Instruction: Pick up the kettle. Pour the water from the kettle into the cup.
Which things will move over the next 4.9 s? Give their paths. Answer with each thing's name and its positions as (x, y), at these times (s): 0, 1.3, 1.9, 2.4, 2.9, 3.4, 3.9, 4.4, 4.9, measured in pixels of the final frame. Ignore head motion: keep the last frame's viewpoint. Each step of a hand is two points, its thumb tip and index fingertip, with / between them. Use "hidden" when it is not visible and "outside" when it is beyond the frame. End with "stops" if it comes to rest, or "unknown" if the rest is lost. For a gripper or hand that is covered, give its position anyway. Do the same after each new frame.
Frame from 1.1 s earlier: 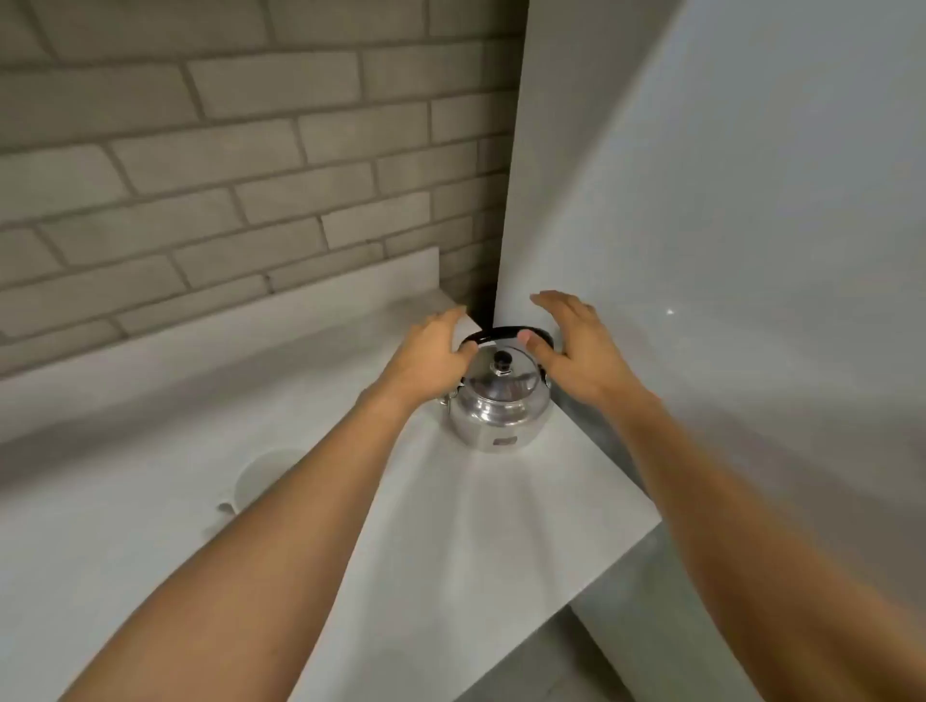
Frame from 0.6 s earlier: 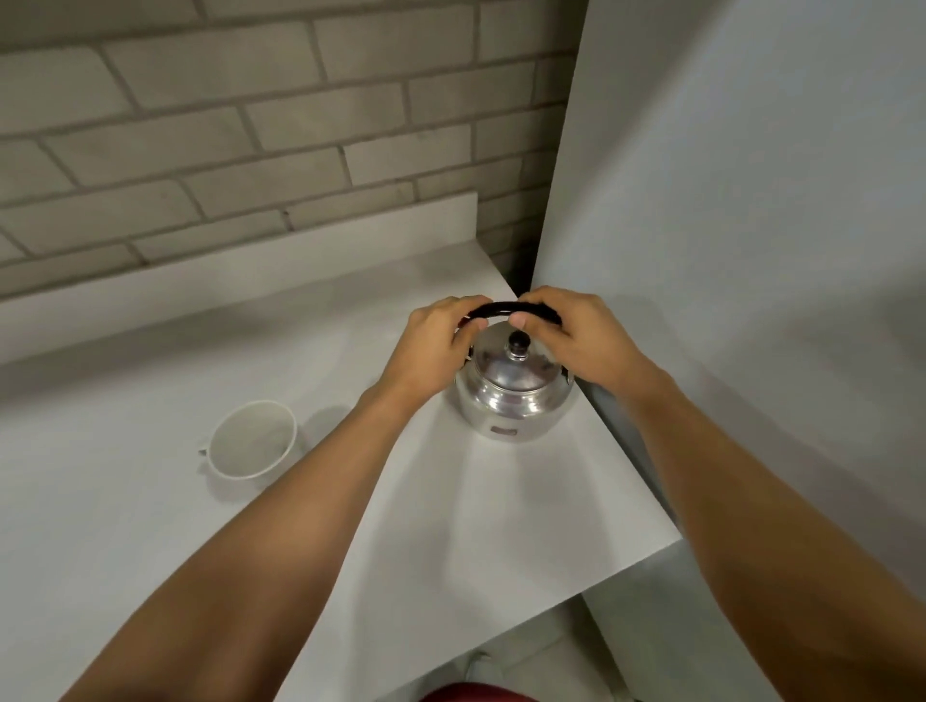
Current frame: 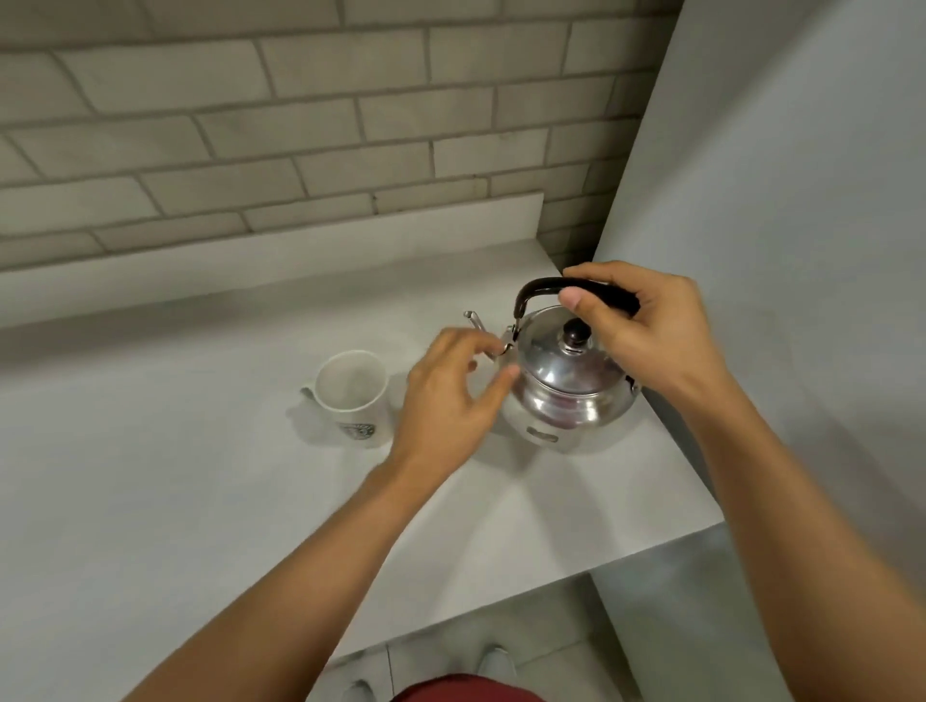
steel kettle with black handle: (570, 369) (447, 415) (459, 389) (471, 392) (485, 389) (499, 379) (505, 370) (503, 362) (485, 392)
left hand: (511, 364)/(498, 339) (423, 473)/(402, 398) (436, 447)/(404, 376) (443, 454)/(412, 381) (450, 456)/(417, 380) (457, 452)/(421, 375) (460, 447)/(421, 369) (457, 443)/(417, 365) (443, 449)/(421, 382)
right hand: (572, 288)/(567, 269) (355, 303)/(358, 293) (325, 293)/(325, 292) (328, 298)/(331, 297) (333, 299)/(335, 297) (329, 297)/(337, 294) (328, 296)/(335, 291) (328, 289)/(335, 285) (374, 294)/(376, 280)

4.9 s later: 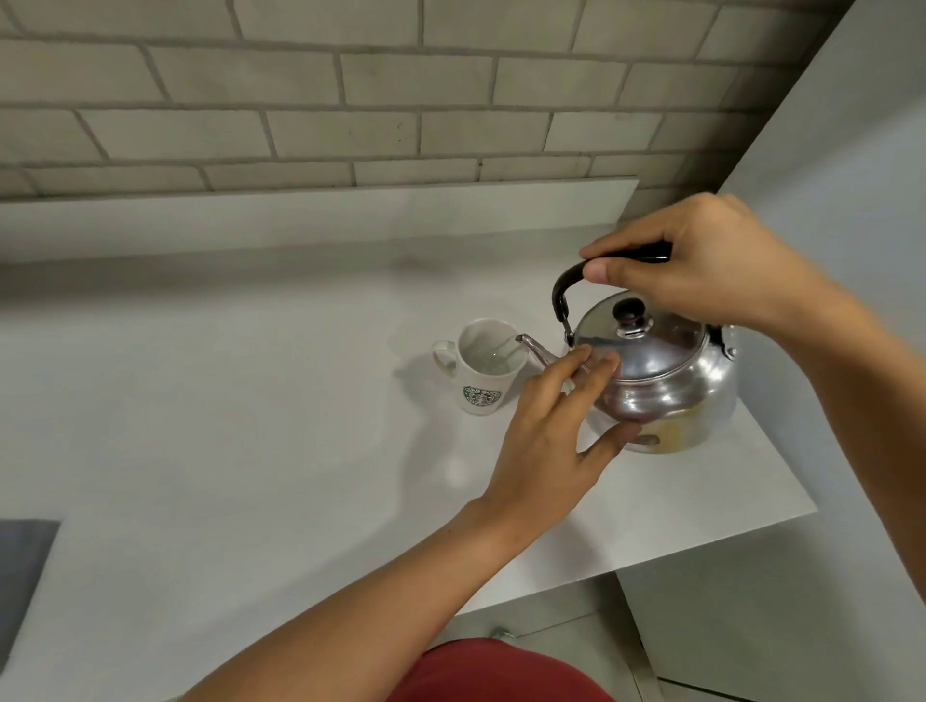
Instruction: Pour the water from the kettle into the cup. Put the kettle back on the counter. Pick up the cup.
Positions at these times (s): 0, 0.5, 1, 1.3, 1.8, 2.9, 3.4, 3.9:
steel kettle with black handle: (653, 371) (642, 397) (674, 399) (662, 388) (637, 389) stops
left hand: (627, 422)/(604, 355) (621, 439)/(620, 384) (686, 313)/(705, 287) (679, 307)/(691, 300) (650, 313)/(658, 315) (509, 389)/(469, 323) (499, 381)/(472, 318) (512, 367)/(477, 298)
right hand: (592, 263)/(582, 249) (679, 304)/(681, 298) (739, 321)/(744, 309) (745, 325)/(742, 299) (694, 316)/(693, 303) (682, 308)/(665, 298) (635, 345)/(664, 306) (623, 363)/(657, 312)

